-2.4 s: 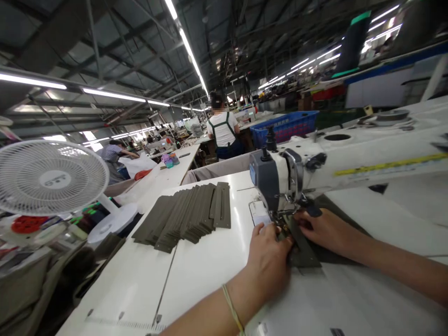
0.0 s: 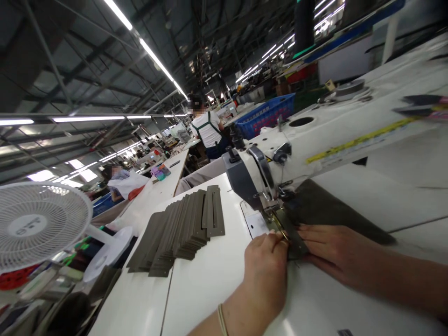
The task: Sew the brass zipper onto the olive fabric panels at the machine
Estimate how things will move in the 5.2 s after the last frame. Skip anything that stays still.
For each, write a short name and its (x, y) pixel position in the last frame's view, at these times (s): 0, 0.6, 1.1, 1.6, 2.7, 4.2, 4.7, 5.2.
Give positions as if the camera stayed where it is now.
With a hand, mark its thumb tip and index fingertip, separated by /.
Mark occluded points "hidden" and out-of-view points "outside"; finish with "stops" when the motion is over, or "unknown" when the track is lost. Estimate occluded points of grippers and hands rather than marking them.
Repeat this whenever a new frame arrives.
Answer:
olive fabric panel with brass zipper: (318, 217) (317, 216) (311, 207) (304, 203) (302, 203) (317, 223) (328, 233) (339, 242)
left hand: (284, 248)/(291, 246) (282, 256)/(288, 248) (274, 239)/(280, 236) (274, 238)/(278, 236) (271, 231)/(274, 233) (276, 254)/(271, 261) unknown
right hand: (301, 251)/(281, 247) (304, 259)/(289, 265) (295, 236)/(288, 248) (297, 228)/(277, 225) (290, 219)/(277, 224) unknown

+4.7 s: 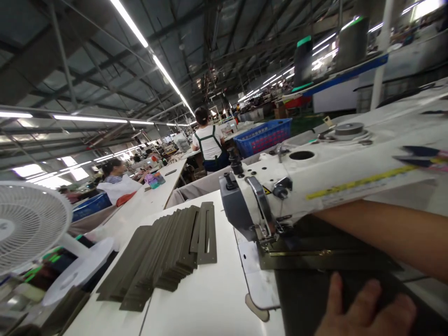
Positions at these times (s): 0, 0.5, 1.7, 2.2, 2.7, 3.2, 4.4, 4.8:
olive fabric panel with brass zipper: (330, 279) (341, 291) (349, 290) (347, 292) (336, 287) (331, 274) outside (332, 331)

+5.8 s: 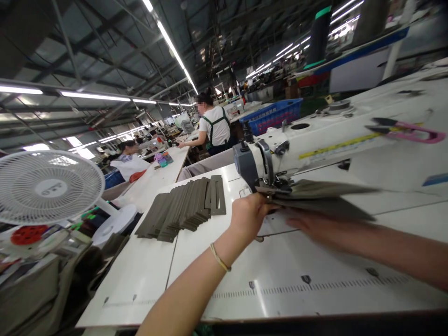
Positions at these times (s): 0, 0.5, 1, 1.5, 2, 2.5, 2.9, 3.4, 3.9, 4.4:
olive fabric panel with brass zipper: (315, 198) (315, 234) (313, 238) (305, 241) (311, 241) (305, 239) (306, 233) (309, 232) (300, 218) (307, 211)
left hand: (268, 206)/(267, 211) (271, 226)/(275, 228) (269, 228)/(271, 228) (265, 227)/(266, 217) (268, 225)/(277, 215) (270, 226)/(276, 215) (270, 233)/(275, 224) (270, 228)/(276, 226) (267, 218)/(272, 216) (273, 232)/(279, 227)

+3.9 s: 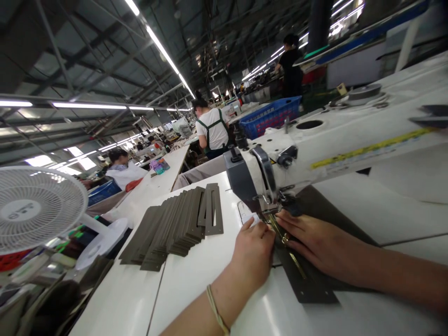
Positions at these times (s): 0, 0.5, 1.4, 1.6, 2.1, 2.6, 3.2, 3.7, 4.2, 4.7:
olive fabric panel with brass zipper: (315, 243) (324, 236) (315, 223) (314, 219) (305, 224) (307, 228) (313, 220) (312, 215) (309, 218) (307, 213)
left hand: (273, 242)/(279, 239) (281, 263)/(289, 255) (270, 241)/(278, 239) (269, 242)/(275, 240) (278, 259)/(280, 234) (275, 259)/(280, 234) (276, 249)/(286, 248) (271, 236)/(279, 237) (277, 255)/(278, 247) (271, 243)/(275, 244)
right hand: (290, 237)/(274, 224) (318, 277)/(287, 268) (303, 246)/(278, 248) (300, 248)/(277, 247) (275, 219)/(287, 224) unknown

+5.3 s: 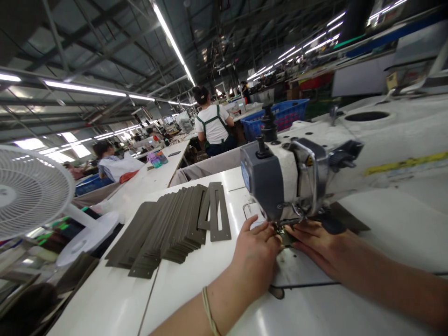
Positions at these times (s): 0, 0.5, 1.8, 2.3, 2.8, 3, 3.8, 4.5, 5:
olive fabric panel with brass zipper: (322, 224) (318, 220) (367, 259) (364, 267) (362, 273) (358, 264) (364, 267) (355, 260) (357, 258)
left hand: (280, 244)/(284, 245) (278, 242)/(278, 247) (297, 268)/(297, 289) unknown

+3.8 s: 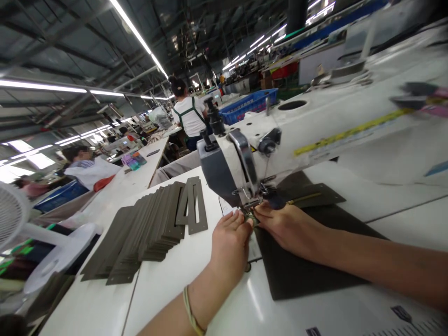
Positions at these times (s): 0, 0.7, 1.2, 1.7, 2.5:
olive fabric panel with brass zipper: (308, 233) (302, 229) (303, 227) (323, 246) outside
left hand: (248, 225)/(256, 226) (247, 218)/(250, 225) (246, 223)/(253, 228) (270, 264)/(252, 228) outside/(267, 327)
right hand: (265, 218)/(252, 224) (259, 214)/(251, 221) (259, 217)/(252, 223) (280, 281)/(281, 223) (365, 277)/(369, 263)

